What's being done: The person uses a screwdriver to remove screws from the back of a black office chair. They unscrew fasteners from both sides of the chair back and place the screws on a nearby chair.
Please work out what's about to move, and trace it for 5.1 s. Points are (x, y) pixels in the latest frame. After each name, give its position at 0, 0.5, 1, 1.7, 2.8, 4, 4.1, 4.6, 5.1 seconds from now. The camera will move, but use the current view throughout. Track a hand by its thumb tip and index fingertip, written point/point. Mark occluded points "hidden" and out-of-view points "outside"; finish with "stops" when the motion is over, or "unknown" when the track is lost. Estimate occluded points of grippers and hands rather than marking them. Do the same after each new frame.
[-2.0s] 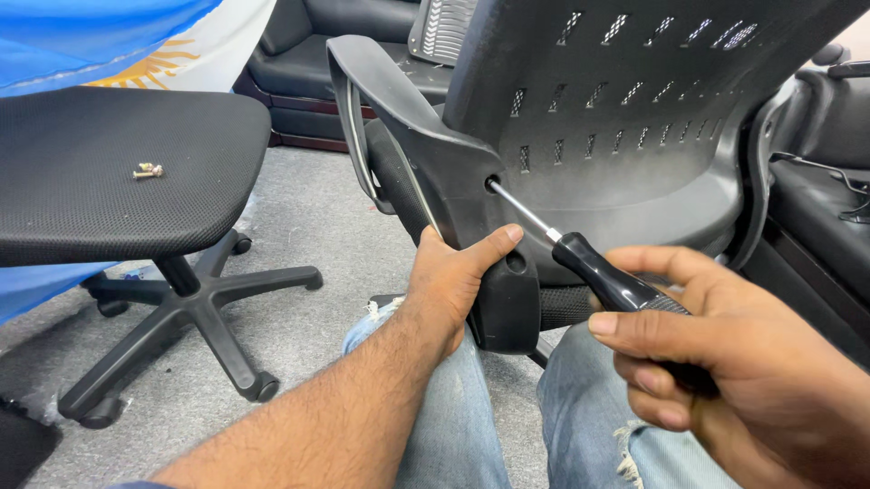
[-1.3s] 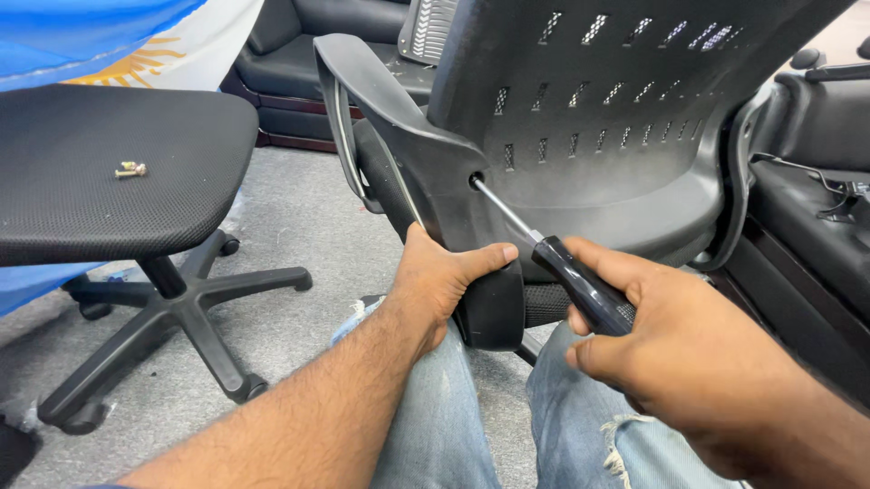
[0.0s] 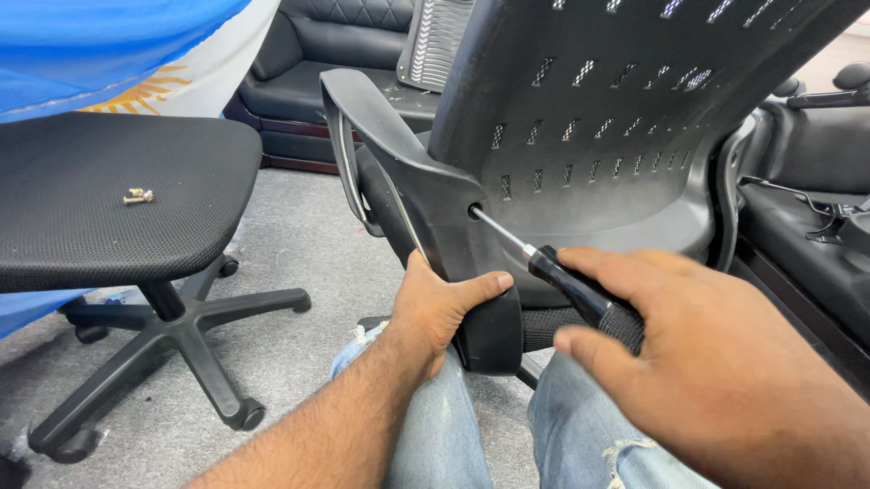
black-handled screwdriver: (557, 272) (559, 271) (545, 290) (552, 293) (328, 253) (325, 247) (335, 240) (532, 327) (590, 326)
small brass screw: (137, 198) (137, 198) (137, 198) (137, 198) (137, 198) (135, 202) (155, 196) (459, 326) (546, 343)
left hand: (506, 279)/(456, 255) (507, 279)/(453, 256) (505, 287)/(452, 263) (502, 286)/(452, 260) (287, 266)/(270, 252) (122, 204)/(116, 199) (139, 198)/(135, 198) (459, 322)/(469, 332) (538, 333)/(542, 348)
right hand: (561, 333)/(564, 250) (575, 329)/(574, 257) (586, 376)/(567, 272) (581, 367)/(559, 341) (337, 289)/(328, 292) (324, 276)/(335, 289) (335, 274)/(346, 278) (490, 372)/(487, 347) (548, 355)/(544, 343)

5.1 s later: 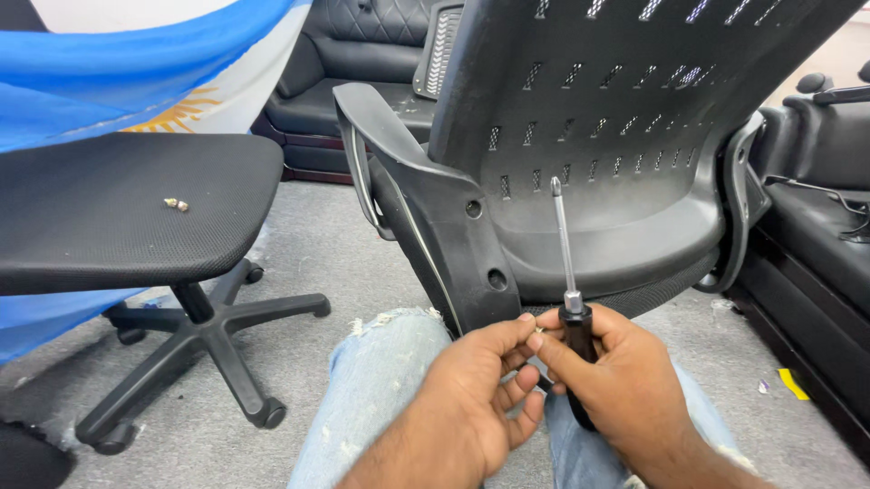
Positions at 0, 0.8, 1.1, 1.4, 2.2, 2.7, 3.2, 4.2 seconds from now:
black-handled screwdriver: (575, 312) (514, 251) (522, 243) (511, 259) (506, 268) (498, 267) (509, 260) (520, 246)
small brass screw: (537, 330) (489, 275) (495, 274) (493, 275) (496, 281) (497, 284) (498, 281) hidden
left hand: (526, 319)/(531, 334) (485, 283)/(472, 258) (485, 278)/(472, 256) (485, 276)/(469, 256) (486, 281)/(471, 260) (487, 280)/(469, 264) (488, 281)/(472, 259) (496, 282)/(434, 239)
right hand: (535, 340)/(533, 330) (492, 282)/(498, 278) (497, 283)/(504, 279) (501, 285)/(502, 276) (515, 287)/(501, 281) (510, 288)/(509, 280) (510, 285)/(505, 276) (505, 273)/(530, 256)

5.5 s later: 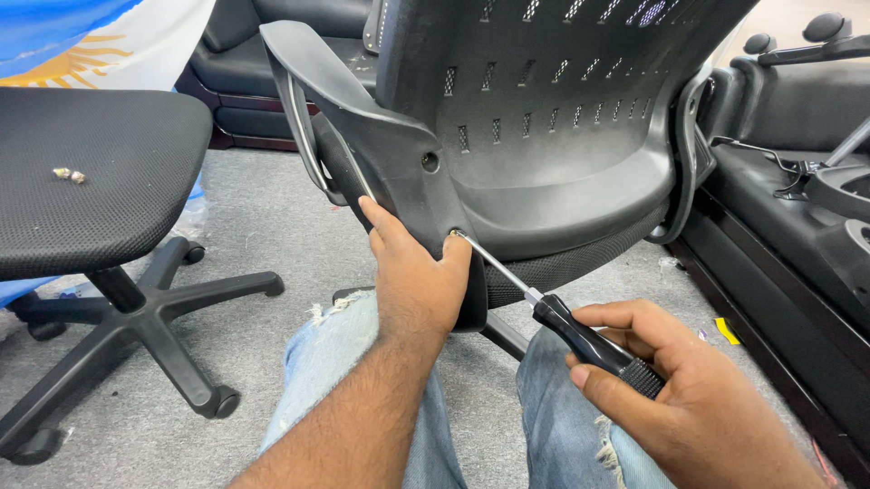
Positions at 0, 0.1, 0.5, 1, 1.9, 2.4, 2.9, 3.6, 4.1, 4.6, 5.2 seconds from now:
black-handled screwdriver: (560, 319) (559, 316) (563, 314) (554, 311) (566, 310) (569, 312) (562, 311) (557, 294) (482, 249) (489, 247) (496, 265)
small brass screw: (454, 234) (455, 233) (456, 232) (456, 232) (454, 234) (455, 233) (454, 233) (451, 232) (432, 193) (434, 196) (435, 204)
black office chair with slotted backrest and armrests: (519, 143) (521, 143) (521, 143) (523, 141) (523, 141) (523, 141) (521, 142) (519, 142) (515, 124) (520, 125) (515, 130)
left hand: (456, 243)/(360, 206) (455, 241)/(359, 201) (454, 241)/(359, 199) (452, 244)/(361, 200) (452, 246)/(365, 193) (453, 247)/(364, 194) (450, 247)/(363, 194) (446, 247)/(360, 198) (426, 203)/(358, 172) (426, 212)/(371, 182) (429, 211)/(404, 189)
right hand: (578, 379)/(587, 338) (583, 378)/(586, 334) (582, 377)/(581, 329) (580, 390)/(568, 331) (637, 340)/(629, 338) (608, 371)/(626, 319) (633, 328)/(617, 370) (598, 348)/(617, 329) (481, 291)/(502, 238) (505, 305)/(519, 250) (483, 286)/(504, 263)

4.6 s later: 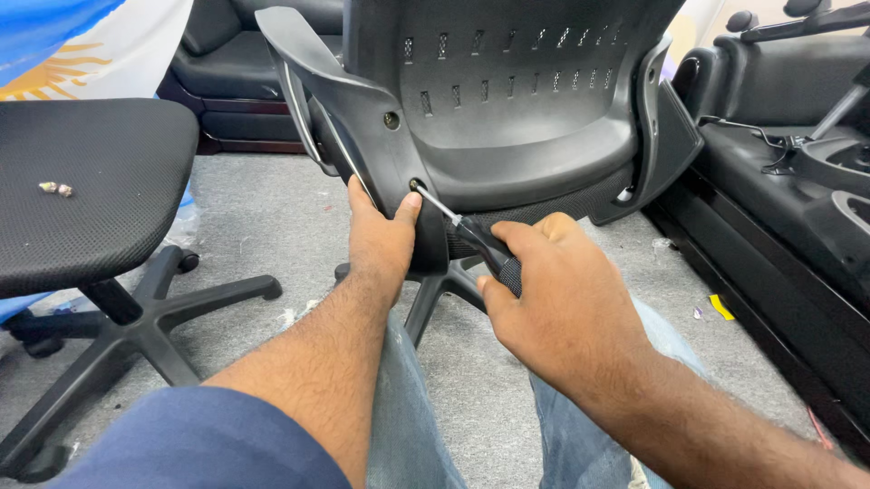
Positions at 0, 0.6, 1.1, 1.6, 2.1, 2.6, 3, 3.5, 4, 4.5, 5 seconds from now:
black-handled screwdriver: (472, 232) (480, 249) (481, 265) (496, 269) (495, 260) (497, 259) (512, 266) (501, 264) stops
small brass screw: (415, 185) (416, 192) hidden hidden hidden (426, 204) stops
left hand: (412, 203)/(357, 177) (414, 202)/(390, 182) (421, 201)/(400, 179) (426, 205)/(401, 185) (422, 202)/(401, 186) (426, 212)/(406, 185) (422, 211)/(403, 187) (422, 211)/(406, 189) stops
right hand: (491, 288)/(503, 233) (467, 270)/(488, 248) (486, 313)/(485, 252) (497, 299)/(490, 274) (503, 269)/(483, 263) (513, 308)/(511, 243) (538, 266)/(512, 282) (518, 323)/(513, 253) (537, 295)/(511, 277) (524, 337)/(521, 272) (516, 319)/(517, 268)

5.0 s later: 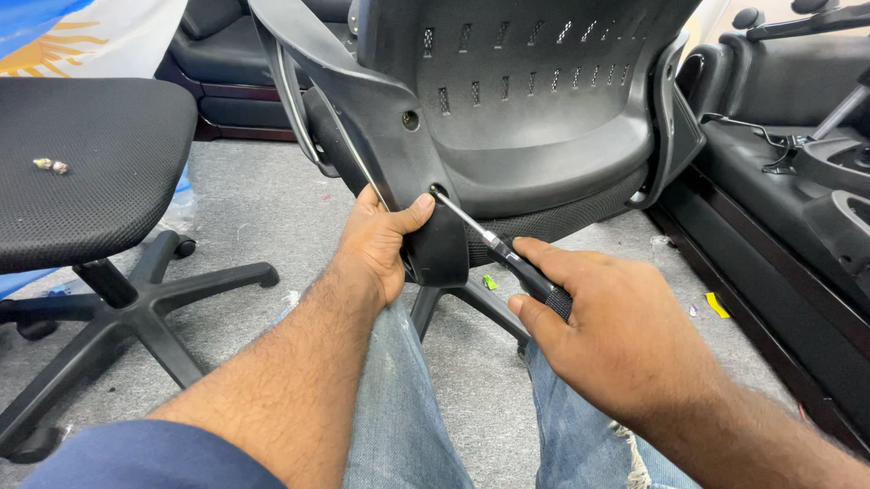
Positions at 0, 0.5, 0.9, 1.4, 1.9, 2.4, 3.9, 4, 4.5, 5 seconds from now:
right hand: (522, 306)/(523, 257) (548, 271)/(527, 246) (522, 323)/(523, 243) (553, 269)/(525, 254) (521, 305)/(524, 254) (528, 322)/(527, 219) (495, 312)/(505, 250) (512, 283)/(511, 248) (530, 275)/(524, 252) (522, 297)/(532, 268)

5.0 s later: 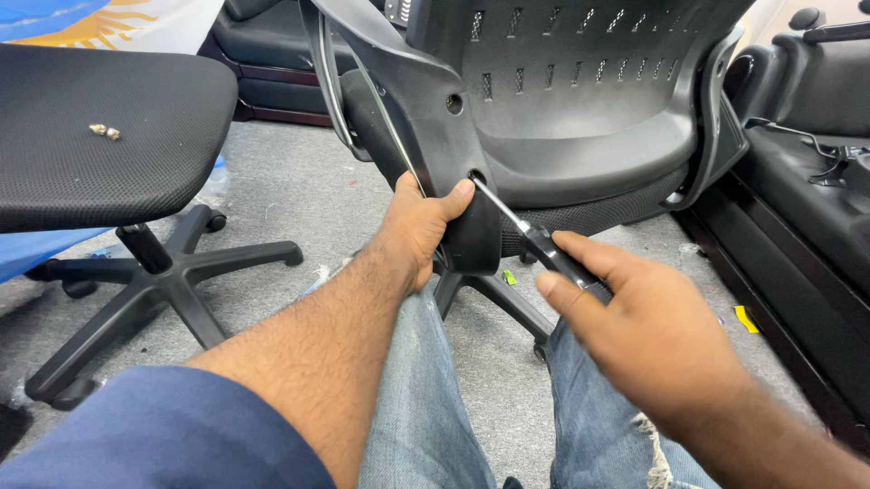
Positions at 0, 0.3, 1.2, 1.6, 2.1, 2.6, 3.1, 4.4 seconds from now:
right hand: (551, 289)/(562, 261) (600, 249)/(566, 249) (571, 273)/(549, 247) (551, 329)/(555, 248) (607, 245)/(561, 264) (554, 303)/(563, 252) (601, 258)/(553, 278) (545, 319)/(549, 242)

